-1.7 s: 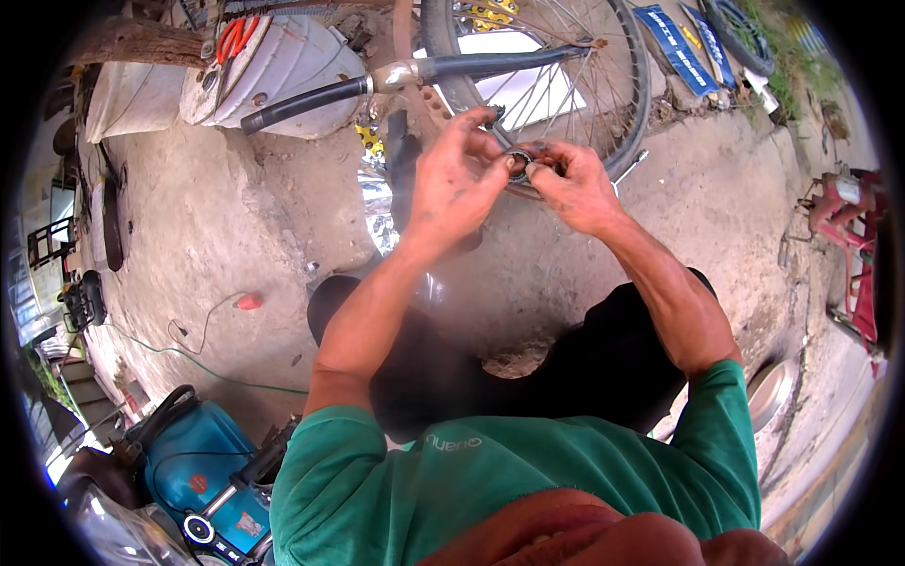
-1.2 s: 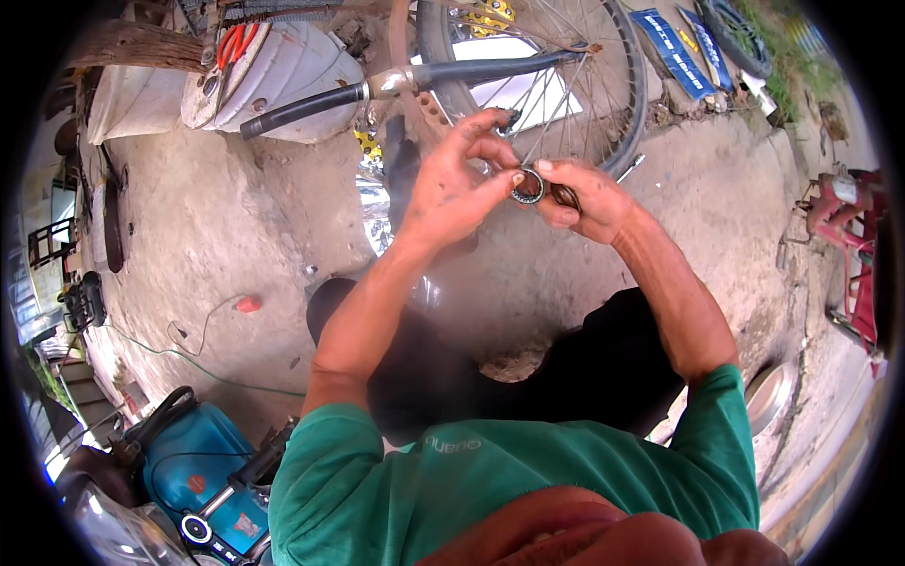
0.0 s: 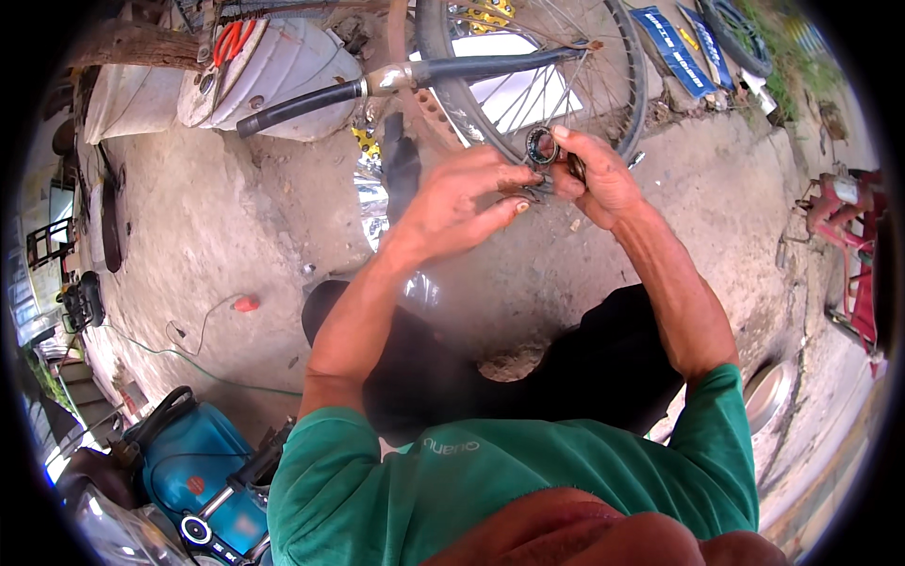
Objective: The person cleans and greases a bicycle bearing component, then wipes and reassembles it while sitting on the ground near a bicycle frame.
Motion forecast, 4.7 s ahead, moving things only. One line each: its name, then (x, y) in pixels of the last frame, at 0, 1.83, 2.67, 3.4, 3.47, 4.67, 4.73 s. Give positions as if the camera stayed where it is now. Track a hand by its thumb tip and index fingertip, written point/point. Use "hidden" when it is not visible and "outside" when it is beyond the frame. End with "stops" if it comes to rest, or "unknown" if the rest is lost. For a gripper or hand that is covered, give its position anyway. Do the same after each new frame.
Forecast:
greased ball bearing ring: (543, 146) (547, 142) (537, 152) (541, 171) (543, 170) (556, 143) (559, 142)
left hand: (511, 207)/(527, 177) (515, 205)/(532, 168) (525, 189)/(516, 112) (527, 201)/(542, 145) (525, 198)/(539, 144) (514, 215)/(544, 163) (506, 213)/(535, 154)
right hand: (558, 127)/(547, 154) (565, 132)/(546, 151) (554, 160)/(534, 142) (556, 155)/(542, 171) (559, 155)/(544, 169) (571, 146)/(553, 134) (576, 145)/(554, 135)

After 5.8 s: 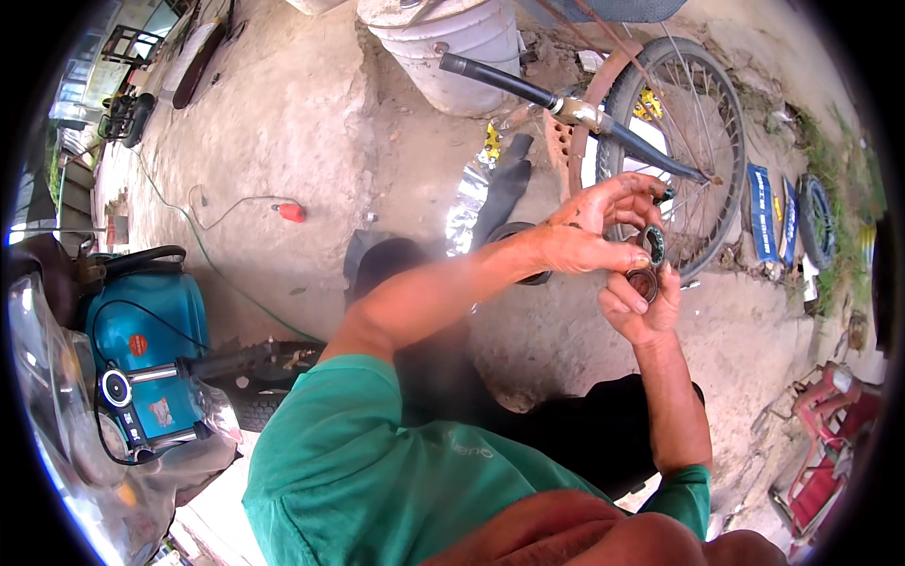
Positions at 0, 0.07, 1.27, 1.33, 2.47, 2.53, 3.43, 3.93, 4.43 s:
greased ball bearing ring: (653, 246) (648, 234) (430, 50) (434, 53) (564, 103) stops
dark rusty metal ring: (642, 284) (638, 282) (617, 269) (618, 271) (637, 272) (635, 269) (629, 276) (627, 274) hidden
shiny silver bearing cup: hidden hidden hidden hidden hidden hidden hidden (458, 84) (625, 236)
thin ball bearing cage: hidden hidden hidden hidden hidden hidden hidden (458, 84) (619, 235)
left hand: (639, 265)/(661, 188) (634, 250)/(650, 170) (450, 69)/(426, 46) (454, 69)/(428, 50) (490, 116)/(463, 95) (474, 108)/(444, 89) (404, 5)/outside (451, 91)/(430, 41) (619, 243)/(625, 191)
right hand: (672, 266)/(637, 242) (663, 261)/(629, 242) (617, 248)/(601, 238) (617, 248)/(600, 238) (652, 230)/(608, 229) (655, 232)/(612, 230) (642, 242)/(610, 241) (627, 243)/(607, 236) (644, 240)/(625, 239)

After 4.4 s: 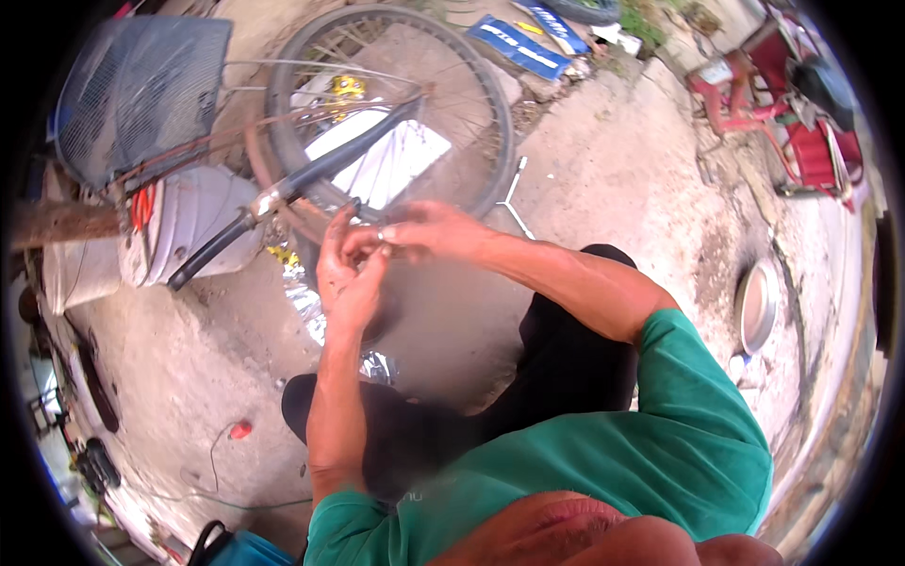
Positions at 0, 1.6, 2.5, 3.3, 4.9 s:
shiny silver bearing cup: (382, 238) (399, 254) hidden hidden (416, 209)
thin ball bearing cage: (379, 241) hidden hidden hidden (401, 266)
left hand: (382, 247)/(350, 208) (401, 272)/(373, 215) (384, 258)/(363, 213) (381, 263)/(359, 219) (394, 273)/(385, 214)
right hand: (385, 230)/(390, 235) (403, 252)/(404, 252) (395, 247)/(404, 243) (391, 254)/(401, 243) (414, 187)/(417, 209)

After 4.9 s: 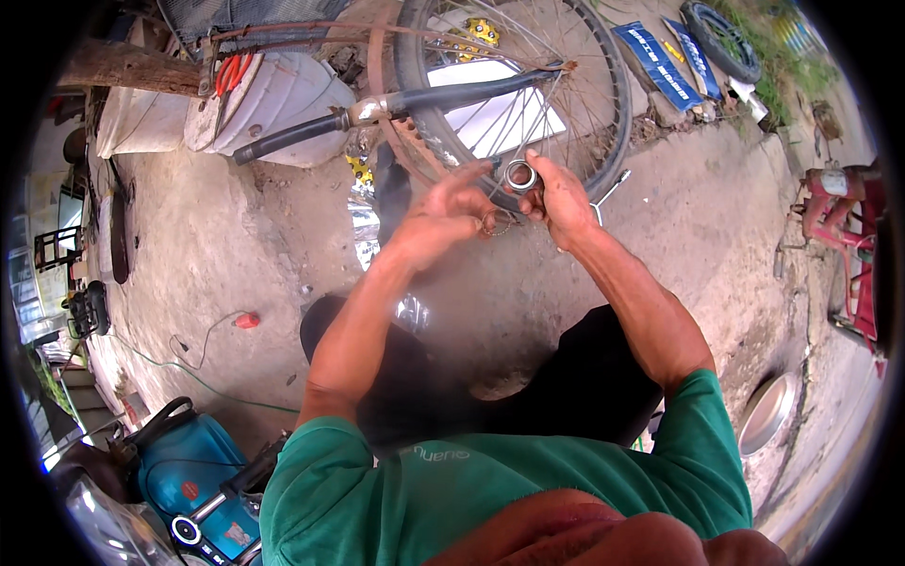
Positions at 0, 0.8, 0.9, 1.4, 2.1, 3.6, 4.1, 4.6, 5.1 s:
dark rusty metal ring: (537, 197) (542, 201) (542, 201) (544, 201) (547, 198) (560, 187) (556, 181) stops
thin ball bearing cage: (486, 225) (494, 229) (494, 229) (492, 225) (489, 218) (500, 227) (492, 218) (469, 205) (470, 196)
left hand: (478, 229)/(490, 168) (478, 234)/(496, 172) (477, 234)/(495, 172) (480, 233)/(498, 174) (474, 233)/(495, 174) (489, 241)/(508, 174) (468, 222)/(500, 175) (442, 205)/(470, 156) (455, 197)/(465, 158)
right hand: (528, 153)/(521, 176) (536, 154)/(516, 181) (535, 155)/(516, 182) (530, 154)/(516, 176) (529, 158)/(524, 172) (543, 151)/(529, 150) (521, 187)/(518, 162) (531, 168)/(521, 163) (537, 150)/(530, 167)

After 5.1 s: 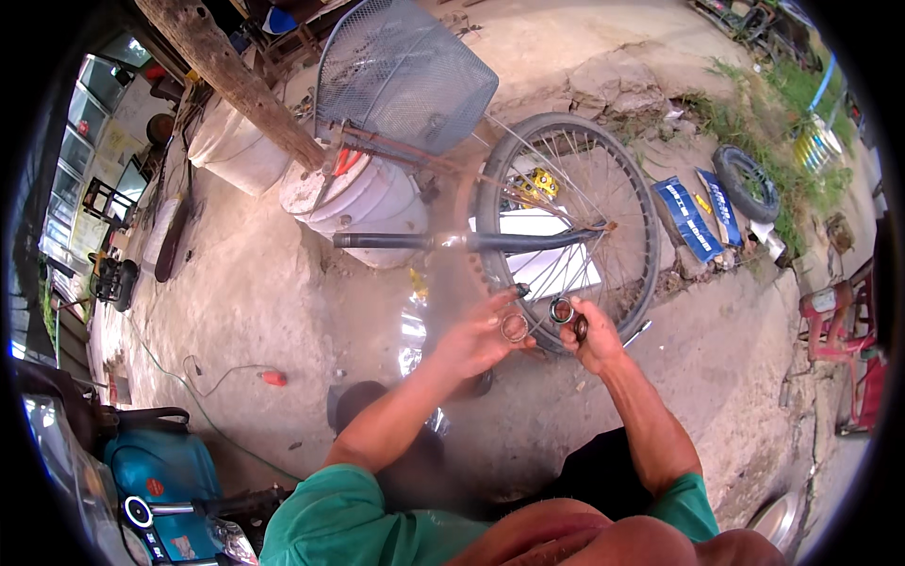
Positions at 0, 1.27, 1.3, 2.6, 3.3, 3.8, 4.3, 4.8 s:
dark rusty metal ring: (580, 328) (557, 352) (557, 353) (571, 337) (583, 331) (581, 336) stops
shiny silver bearing cup: (563, 310) (535, 339) (534, 340) (555, 319) (566, 314) (564, 321) stops
left hand: (504, 326)/(517, 296) (525, 332)/(522, 296) (526, 333)/(523, 298) (528, 335)/(541, 310) (526, 339)/(542, 316) (520, 336)/(544, 319) (518, 342)/(548, 327) (521, 338)/(546, 320)
right hand: (574, 297)/(565, 311) (543, 318)/(532, 338) (542, 318)/(533, 340) (565, 297)/(552, 322) (576, 292)/(568, 316) (570, 297)/(565, 322) (567, 304)/(562, 328) (569, 300)/(566, 330)

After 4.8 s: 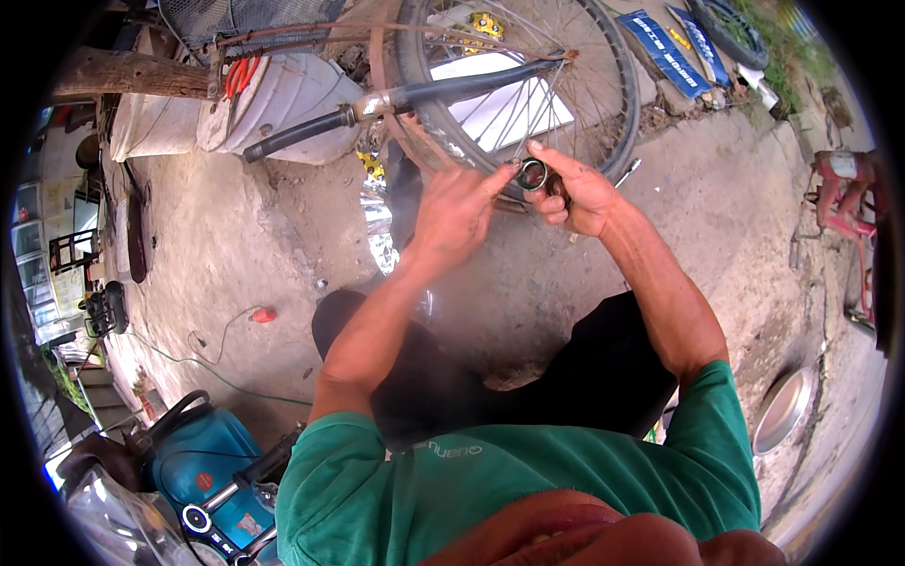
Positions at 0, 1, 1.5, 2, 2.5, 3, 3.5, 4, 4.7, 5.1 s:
dark rusty metal ring: (559, 188) (553, 188) (550, 188) (554, 186) (557, 178) (549, 186) (538, 196) (528, 206) hidden hidden
shiny silver bearing cup: (532, 174) (515, 183) (528, 177) (529, 173) (526, 153) (517, 164) (504, 177) (496, 187) stops
thin ball bearing cage: hidden hidden hidden hidden (501, 205) (484, 172) (485, 177) (490, 186) stops
left hand: (485, 195)/(509, 168) (478, 197)/(492, 161) (482, 206)/(514, 180) (488, 197)/(503, 160) (496, 201)/(498, 156) (468, 172)/(463, 134) (469, 178)/(466, 141) (477, 179)/(475, 148) (479, 175)/(476, 152) (470, 178)/(464, 149)
right hand: (533, 140)/(537, 177) (515, 157)/(526, 184) (526, 142)/(530, 178) (529, 144)/(532, 173) (540, 137)/(531, 156) (527, 147)/(521, 164) (513, 157)/(505, 176) (500, 169)/(493, 186) (499, 177)/(495, 183) (499, 183)/(502, 192)

